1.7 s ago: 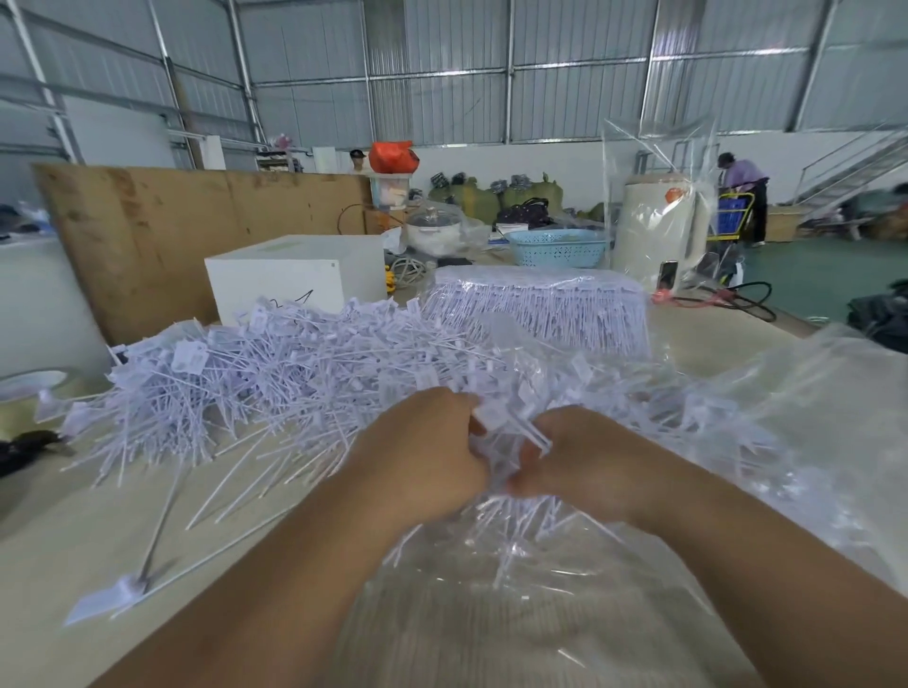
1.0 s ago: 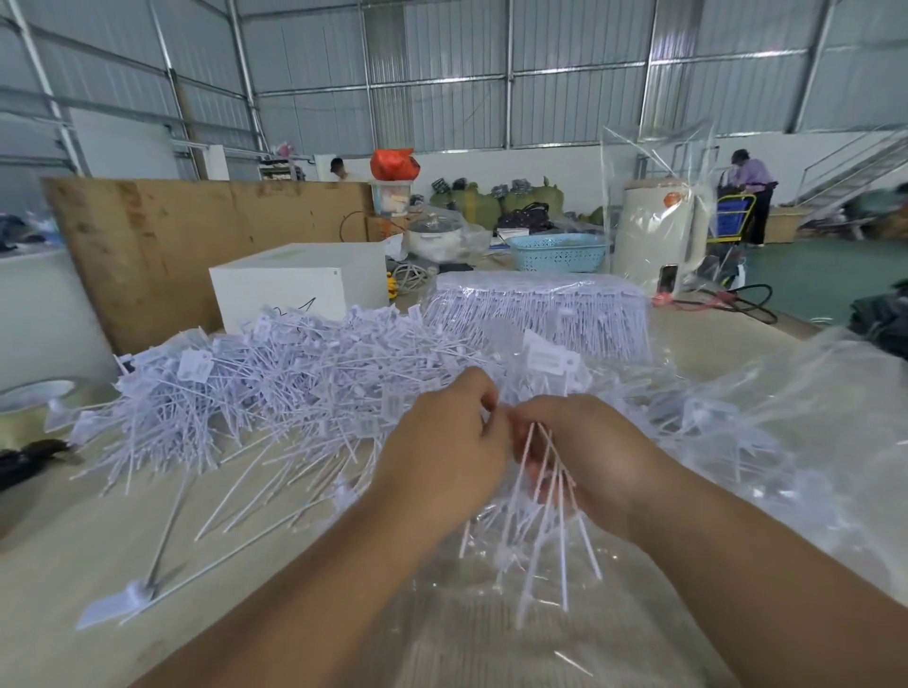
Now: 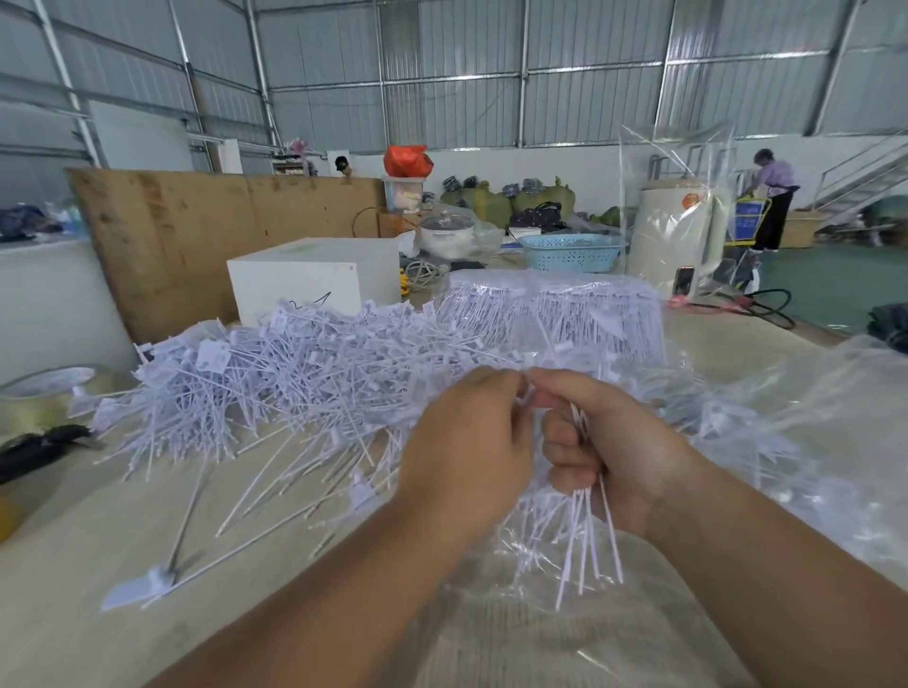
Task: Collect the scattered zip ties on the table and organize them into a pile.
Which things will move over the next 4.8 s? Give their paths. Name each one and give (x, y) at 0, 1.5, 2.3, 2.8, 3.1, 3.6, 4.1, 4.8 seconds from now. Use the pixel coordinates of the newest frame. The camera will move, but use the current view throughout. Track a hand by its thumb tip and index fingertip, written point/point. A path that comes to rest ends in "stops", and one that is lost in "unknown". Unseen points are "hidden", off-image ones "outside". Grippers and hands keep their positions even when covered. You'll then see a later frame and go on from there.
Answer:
bunch of white zip ties: (570, 440) (578, 420) (571, 421) (575, 422) (574, 424) (572, 423) (591, 420) (598, 401)
left hand: (523, 397)/(530, 385) (346, 333)/(320, 356) (506, 389)/(507, 400) (521, 410)/(537, 409) (501, 413)/(528, 387) (512, 364)/(520, 397) (456, 347)/(469, 362) (474, 397)/(488, 413)
right hand: (522, 375)/(529, 405) (545, 374)/(553, 408) (517, 376)/(515, 415) (516, 378)/(525, 431) (520, 380)/(515, 414) (498, 407)/(512, 424) (531, 372)/(532, 403) (557, 342)/(555, 379)

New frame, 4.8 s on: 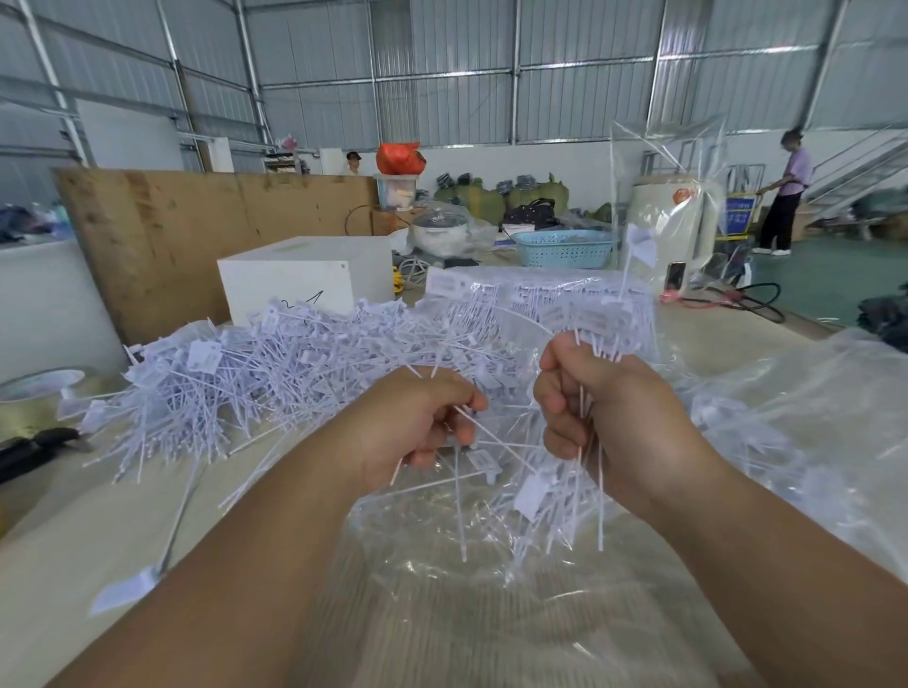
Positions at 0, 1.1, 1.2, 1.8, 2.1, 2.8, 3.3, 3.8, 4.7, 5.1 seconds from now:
bunch of white zip ties: (589, 397) (578, 421) (562, 427) (517, 455) (480, 440) (441, 405) (431, 413) (420, 407) (413, 361) (414, 359)
left hand: (467, 395)/(481, 410) (471, 334)/(508, 377) (494, 379)/(511, 417) (413, 368)/(373, 346) (421, 384)/(404, 363) (426, 380)/(435, 371) (425, 390)/(428, 395) (369, 315)/(357, 310) (382, 299)/(402, 327) (381, 281)/(416, 297)
right hand: (548, 338)/(546, 376) (553, 380)/(545, 375) (533, 381)/(522, 383) (487, 435)/(472, 434) (451, 408)/(442, 415) (391, 343)/(452, 368) (402, 373)/(418, 383) (401, 389)/(437, 390) (364, 360)/(422, 345) (372, 384)/(399, 371)

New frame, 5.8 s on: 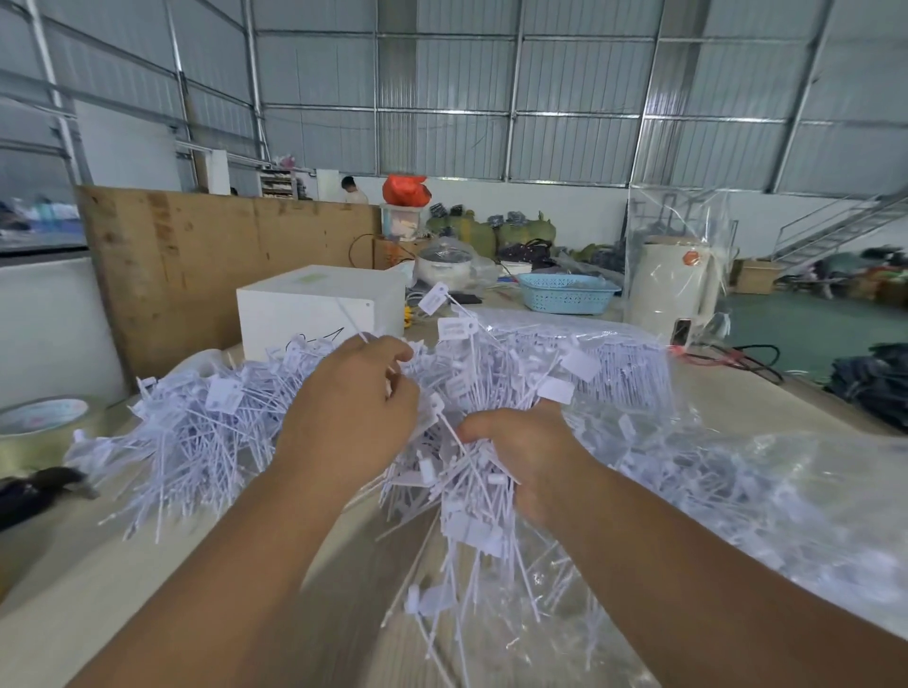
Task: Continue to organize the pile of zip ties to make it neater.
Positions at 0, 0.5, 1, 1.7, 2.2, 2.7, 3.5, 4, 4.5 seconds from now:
bunch of white zip ties: (482, 433) (483, 430) (491, 440) (484, 435) (474, 421) (461, 419) (475, 407) (500, 411) (492, 422)
left hand: (392, 368)/(407, 345) (440, 367)/(440, 308) (472, 475)/(461, 465) (405, 423)/(419, 407) (415, 425)/(418, 455) (437, 418)/(441, 386) (462, 418)/(484, 386) (454, 441)/(471, 455) (452, 450)/(470, 433)
right hand: (448, 430)/(503, 404) (442, 428)/(491, 410) (471, 420)/(485, 414) (468, 420)/(490, 413) (450, 412)/(486, 392) (416, 411)/(420, 416) (437, 402)/(427, 417) (466, 427)/(465, 426) (453, 443)/(438, 445)

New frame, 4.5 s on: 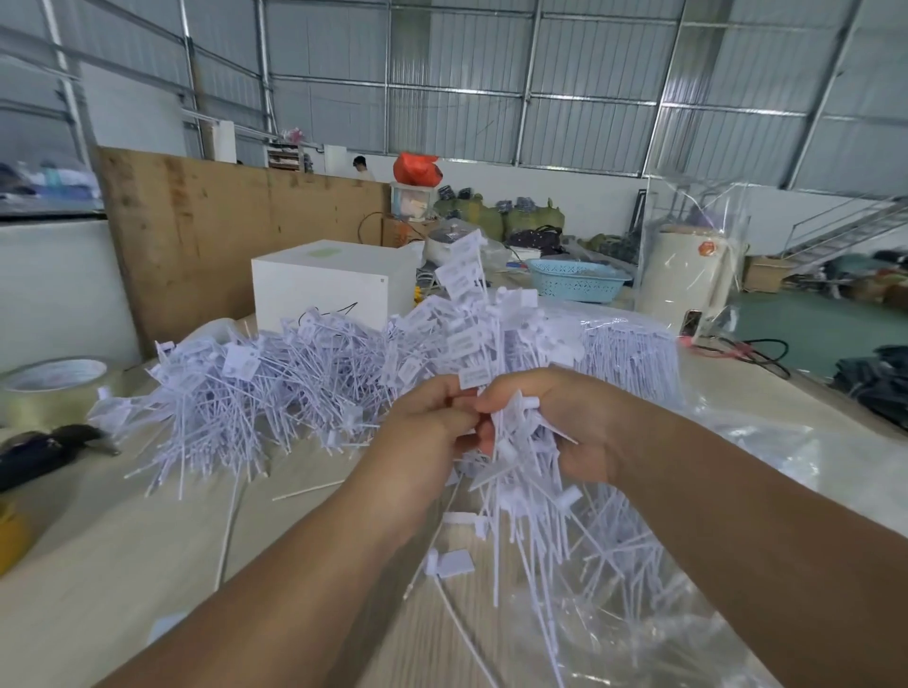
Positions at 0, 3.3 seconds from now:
bunch of white zip ties: (514, 397) (734, 409)
clear plastic bag: (717, 518) (649, 519)
left hand: (472, 423)/(490, 408) (449, 461)/(502, 441)
right hand: (475, 415)/(460, 417) (690, 415)/(735, 435)

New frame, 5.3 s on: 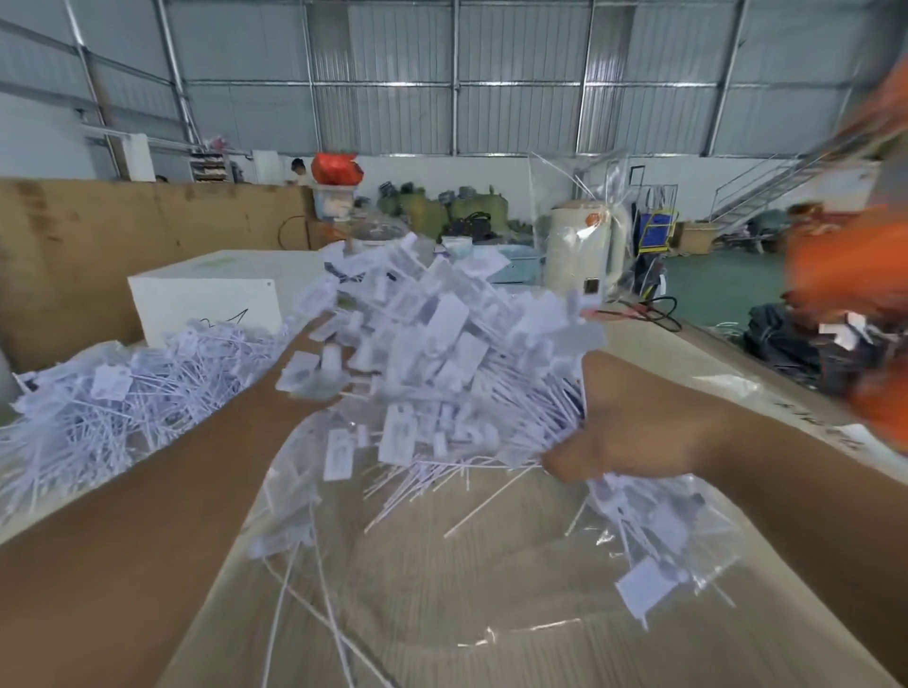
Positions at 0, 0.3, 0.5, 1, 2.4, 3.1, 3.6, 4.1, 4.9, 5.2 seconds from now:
bunch of white zip ties: (475, 383) (458, 441) (451, 450) (443, 459) (484, 430) (482, 448) (465, 429) (448, 410) (539, 447) (512, 440)
clear plastic bag: hidden (501, 435) (500, 415) (499, 401) (532, 373) (526, 385) (490, 388) (469, 389) (493, 414) (482, 399)
right hand: (547, 467)/(575, 455) (545, 502)/(522, 472) (560, 494)/(516, 445) (556, 495)/(491, 411) (555, 467)/(500, 411) (501, 448)/(475, 412) unknown

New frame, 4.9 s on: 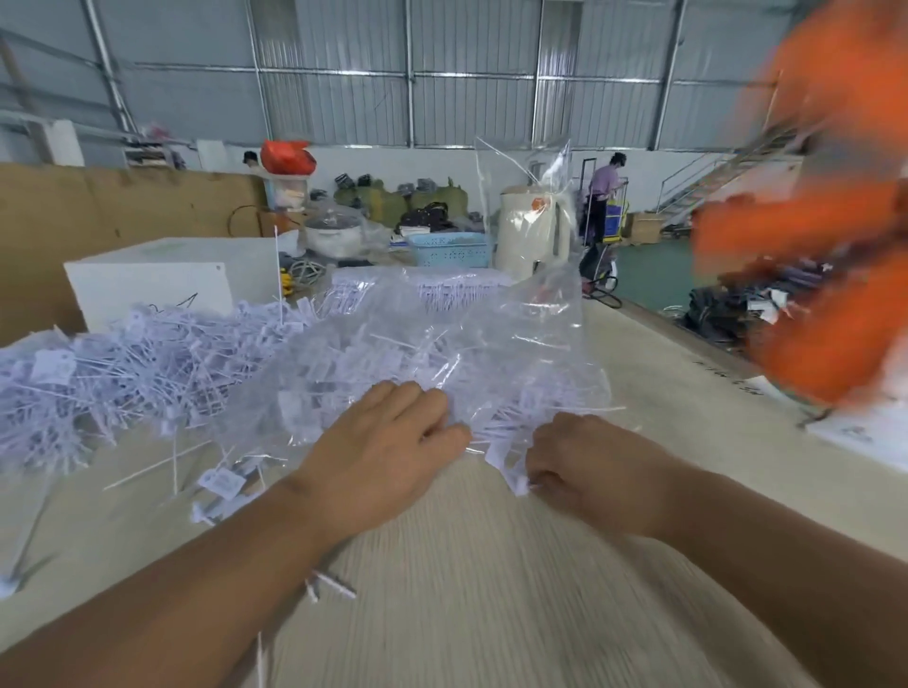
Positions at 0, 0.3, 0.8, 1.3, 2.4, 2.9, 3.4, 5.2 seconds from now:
bunch of white zip ties: (475, 397) (454, 396) (429, 397) (406, 383) (391, 384) (447, 377) (440, 395) (400, 372)
clear plastic bag: (433, 369) (426, 361) (425, 356) (412, 354) (406, 348) (417, 343) (415, 331) (421, 375)
left hand: (430, 437)/(438, 437) (393, 457)/(397, 408) (379, 442)/(389, 425) (397, 451)/(382, 463) (355, 396)/(345, 397) (422, 373)/(441, 323) (484, 389)/(488, 342) (471, 432)/(480, 410)
right hand: (532, 472)/(536, 486) (504, 461)/(500, 455) (480, 420)/(455, 397) (417, 426)/(418, 401) (462, 370)/(439, 326) (547, 328)/(526, 301) (519, 267)/(512, 268) (524, 458)/(536, 427)

